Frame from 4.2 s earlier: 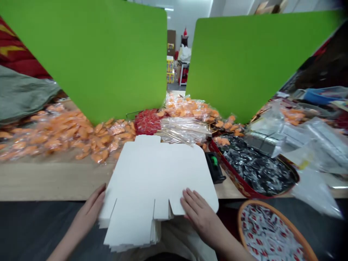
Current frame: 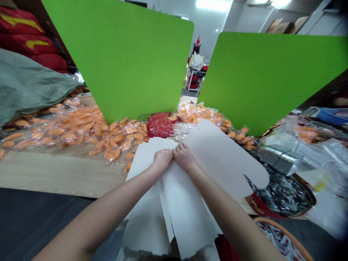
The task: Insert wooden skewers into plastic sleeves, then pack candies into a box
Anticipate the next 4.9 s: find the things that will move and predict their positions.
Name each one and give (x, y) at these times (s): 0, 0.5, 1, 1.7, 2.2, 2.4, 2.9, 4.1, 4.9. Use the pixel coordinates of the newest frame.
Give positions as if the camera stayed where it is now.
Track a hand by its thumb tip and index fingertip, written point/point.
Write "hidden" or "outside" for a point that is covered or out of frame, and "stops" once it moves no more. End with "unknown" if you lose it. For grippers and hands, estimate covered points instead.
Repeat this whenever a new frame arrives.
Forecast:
white and yellow printed cardboard box: (188, 192) (188, 188) (186, 191) (188, 187) (186, 183) (185, 183) (183, 186) (174, 185) (178, 187)
left hand: (172, 159)/(169, 156) (160, 202)/(173, 196) (163, 214)/(173, 207) (162, 212)/(155, 196) (167, 216)/(175, 209) (170, 213)/(173, 216) (176, 216)/(172, 215) (205, 185)/(197, 194) (198, 214)/(196, 194)
right hand: (176, 153)/(175, 154) (176, 176)/(175, 160) (215, 248)/(213, 242) (202, 226)/(199, 213) (201, 233)/(197, 234) (188, 233)/(181, 228) (185, 213)/(182, 214) (221, 140)/(219, 139) (273, 190)/(263, 187)

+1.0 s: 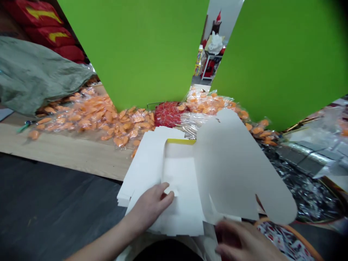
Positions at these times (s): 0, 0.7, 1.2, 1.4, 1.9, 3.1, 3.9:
white and yellow printed cardboard box: (188, 181) (189, 177) (188, 174) (187, 174) (185, 176) (175, 174) (179, 176)
left hand: (164, 200)/(174, 195) (161, 198)/(155, 182) (167, 202)/(175, 197) (170, 200)/(172, 203) (176, 203)/(172, 202) (208, 177)/(199, 186) (196, 204)/(197, 185)
right hand: (213, 239)/(212, 233) (201, 216)/(200, 204) (200, 222)/(196, 223) (186, 221)/(179, 215) (184, 202)/(182, 203) (232, 132)/(231, 131) (289, 190)/(276, 185)

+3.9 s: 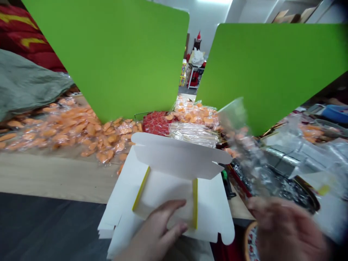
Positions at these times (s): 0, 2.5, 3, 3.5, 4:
white and yellow printed cardboard box: (167, 194) (172, 197) (135, 186) (164, 192) (168, 190)
wooden skewers in clear sleeve: (245, 149) (184, 203) (178, 206) (172, 210) hidden
small foil tray: hidden (159, 201) (121, 190) (153, 193) (167, 195)
gold-brown sauce sachet: hidden hidden (221, 182) (229, 254) (167, 193)
left hand: (186, 226)/(187, 202) (156, 239)/(162, 208) (157, 209)/(158, 182) (132, 184)/(141, 171) (139, 202)/(143, 182)
right hand: (269, 204)/(258, 199) (226, 137)/(226, 137) (244, 182)/(243, 186) (231, 240)/(227, 237) (176, 178)/(175, 175)

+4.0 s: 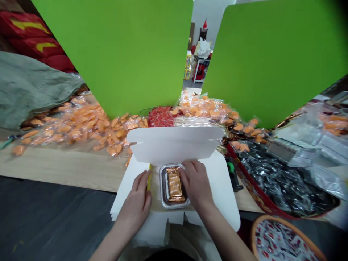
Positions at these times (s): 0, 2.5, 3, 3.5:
small foil tray: (174, 186) (166, 188) stops
gold-brown sauce sachet: (174, 184) (166, 190) stops
wrapped orange candy: hidden (126, 134) (161, 124) hidden
left hand: (147, 190)/(150, 172) (126, 133)/(126, 130) (179, 116)/(184, 105) unknown

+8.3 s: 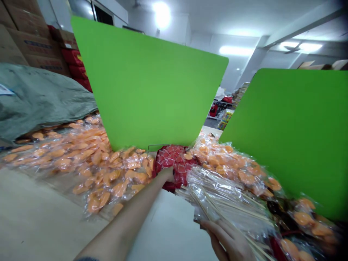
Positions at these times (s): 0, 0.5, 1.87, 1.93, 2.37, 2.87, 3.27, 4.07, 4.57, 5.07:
small red seasoning packet: hidden (169, 162) outside outside outside outside outside outside outside hidden
left hand: (176, 177)/(174, 173) (172, 162)/(169, 161) outside unknown

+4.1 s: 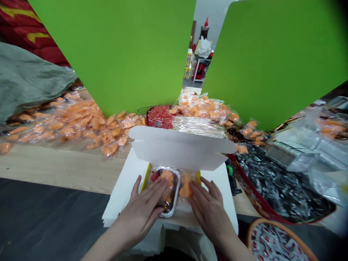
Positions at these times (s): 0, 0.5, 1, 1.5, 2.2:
white and yellow printed cardboard box: (175, 186) (171, 189) (165, 213) (172, 180) (171, 180)
small red seasoning packet: (156, 177) (155, 184) hidden hidden hidden
left hand: (158, 206)/(166, 183) (146, 164)/(153, 156) (132, 235)/(142, 203) (150, 190)/(149, 169) (152, 183)/(148, 168)
right hand: (193, 199)/(189, 185) (206, 171)/(203, 174) (190, 232)/(195, 205) (200, 190)/(195, 170) (205, 158)/(202, 160)

